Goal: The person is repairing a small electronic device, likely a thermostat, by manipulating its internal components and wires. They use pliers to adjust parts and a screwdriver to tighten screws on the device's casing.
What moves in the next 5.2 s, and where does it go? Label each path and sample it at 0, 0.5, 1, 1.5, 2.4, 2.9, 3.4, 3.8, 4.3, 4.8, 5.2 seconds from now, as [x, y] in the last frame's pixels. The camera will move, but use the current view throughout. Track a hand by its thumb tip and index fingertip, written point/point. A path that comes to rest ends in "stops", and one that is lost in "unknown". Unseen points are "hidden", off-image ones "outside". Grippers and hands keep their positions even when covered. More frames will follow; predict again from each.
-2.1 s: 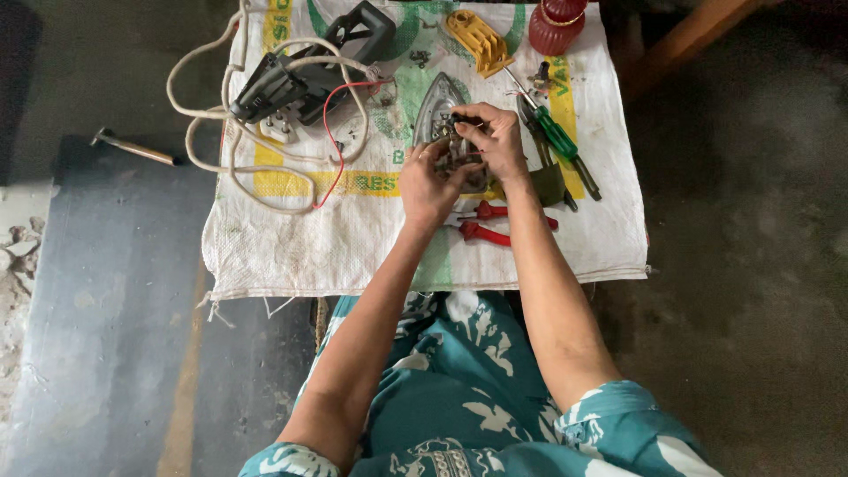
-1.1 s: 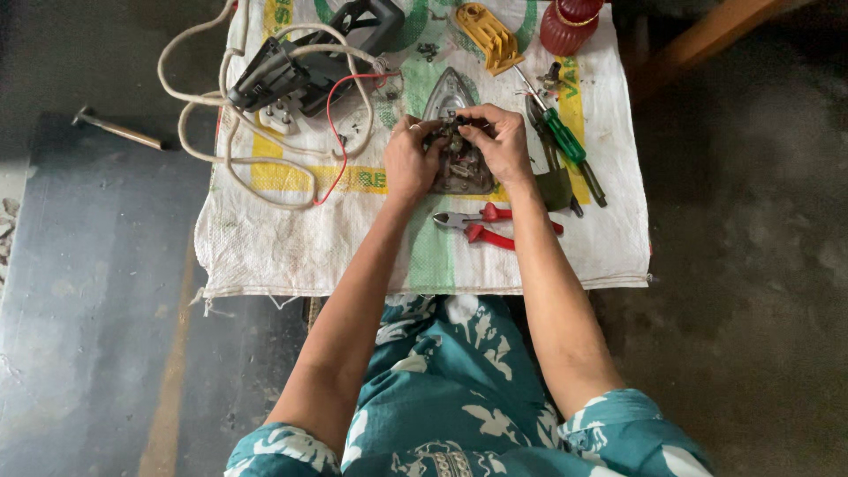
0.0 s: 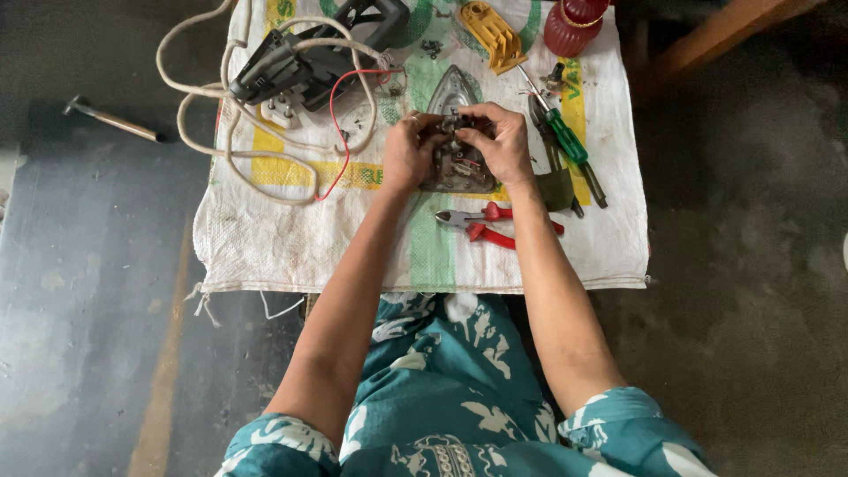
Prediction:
small thermostat with black knob and red wire: [454, 126] [476, 120] [478, 117] [479, 120] [472, 123] stops
left hand: [443, 136]/[443, 117] [425, 131]/[413, 122] [419, 122]/[415, 122] [434, 122]/[432, 124] stops
right hand: [456, 132]/[458, 112] [479, 105]/[476, 95] [486, 99]/[477, 92] [484, 105]/[476, 92] [477, 109]/[474, 97] [476, 110]/[474, 98] stops

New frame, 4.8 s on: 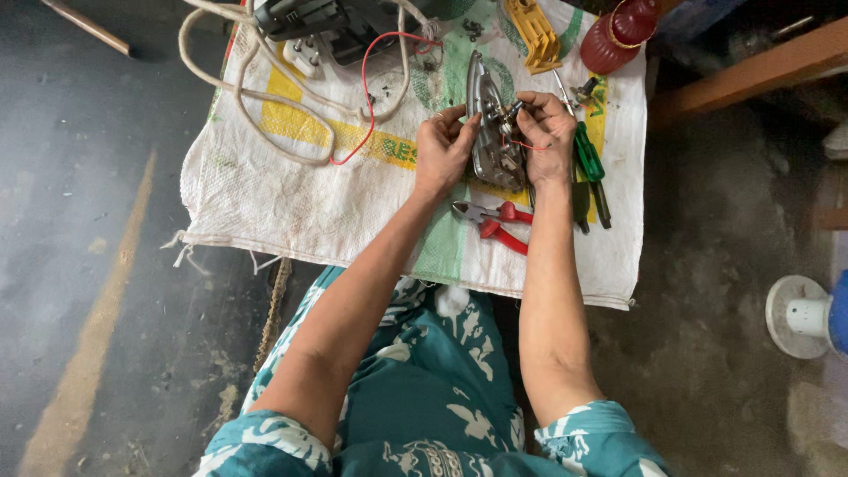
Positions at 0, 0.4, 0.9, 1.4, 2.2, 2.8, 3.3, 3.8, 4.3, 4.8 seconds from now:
left hand: [479, 115]/[476, 106] [477, 115]/[472, 104] [478, 114]/[473, 102] [481, 118]/[474, 98] [485, 132]/[479, 100] stops

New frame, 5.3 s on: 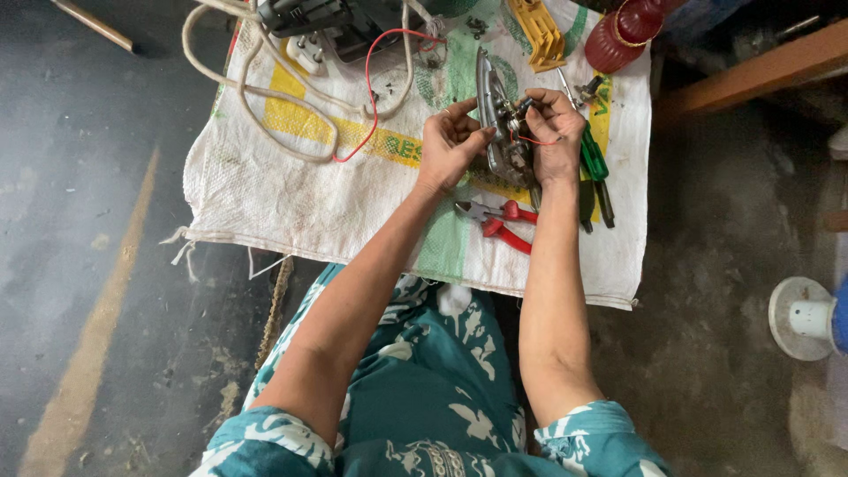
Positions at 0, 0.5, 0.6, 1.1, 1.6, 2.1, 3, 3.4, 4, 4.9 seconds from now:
metal iron soleplate: [497, 122] [497, 122] [497, 122] [496, 122] [494, 122] [491, 123] [490, 129] [488, 133] stops
small thermostat with black knob and red wire: [517, 117] [517, 115] [517, 115] [515, 115] [513, 117] [508, 118] [505, 124] [498, 129] [495, 130] [491, 133]
left hand: [489, 132]/[481, 100] [488, 131]/[480, 100] [488, 131]/[481, 101] [486, 131]/[479, 101] [486, 132]/[478, 100] [480, 132]/[475, 101] [470, 135]/[468, 105] [460, 137]/[459, 113] [458, 130]/[457, 131] [476, 144]/[477, 114]
right hand: [527, 109]/[532, 93] [526, 108]/[530, 92] [525, 108]/[530, 93] [524, 108]/[528, 92] [522, 110]/[527, 95] [517, 112]/[522, 95] [512, 120]/[519, 103] [506, 125]/[511, 108] [515, 127]/[517, 100] [500, 143]/[506, 123]

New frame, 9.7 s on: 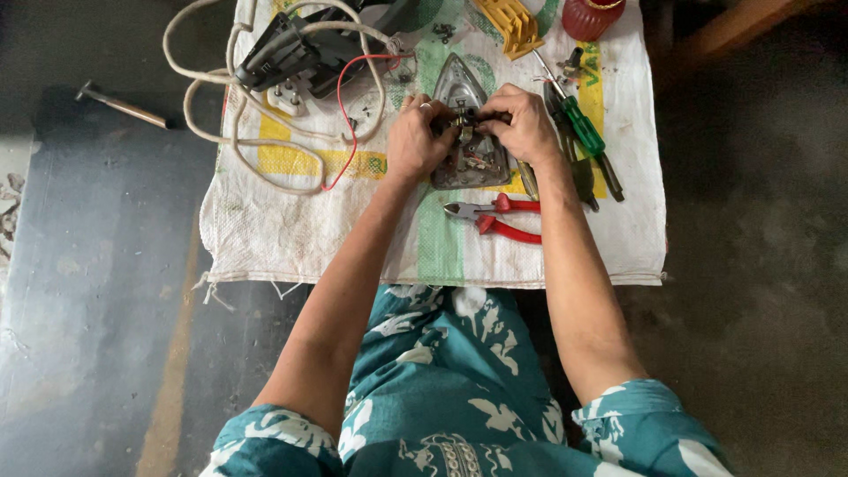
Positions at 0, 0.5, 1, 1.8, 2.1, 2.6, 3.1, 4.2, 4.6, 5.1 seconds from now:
right hand: [483, 130]/[479, 113] [482, 129]/[478, 112] [482, 129]/[479, 113] [463, 138]/[483, 135] [463, 140]/[479, 139] [463, 139]/[478, 140] [462, 139]/[479, 137] [485, 124]/[479, 112] stops

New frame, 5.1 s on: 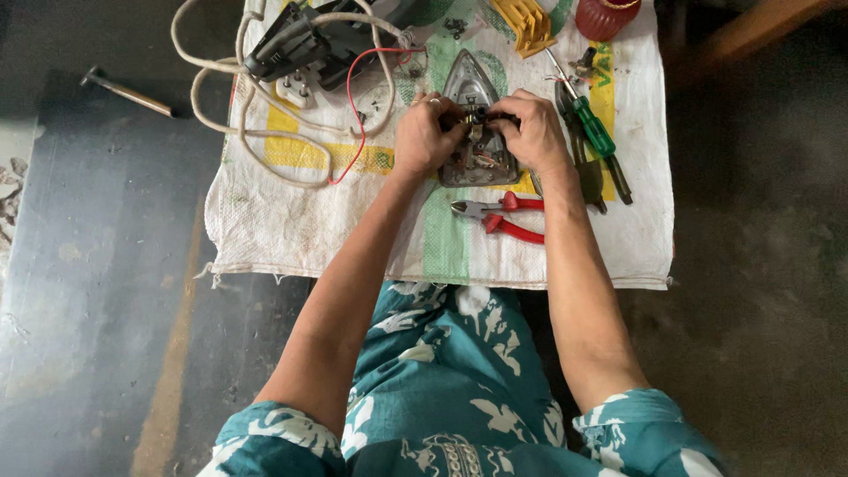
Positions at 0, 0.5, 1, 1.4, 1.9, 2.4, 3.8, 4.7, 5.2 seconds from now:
left hand: [464, 127]/[457, 117] [465, 127]/[457, 116] [464, 128]/[458, 117] [463, 128]/[457, 116] [449, 123]/[440, 100] [444, 124]/[441, 117] [463, 124]/[462, 106] [461, 113]/[457, 101] [461, 112]/[457, 101]
right hand: [496, 123]/[492, 110] [495, 122]/[492, 110] [497, 122]/[492, 109] [495, 121]/[491, 109] [494, 115]/[488, 102] [506, 125]/[507, 105] [493, 120]/[490, 105] [491, 112]/[489, 98] [489, 108]/[493, 92]

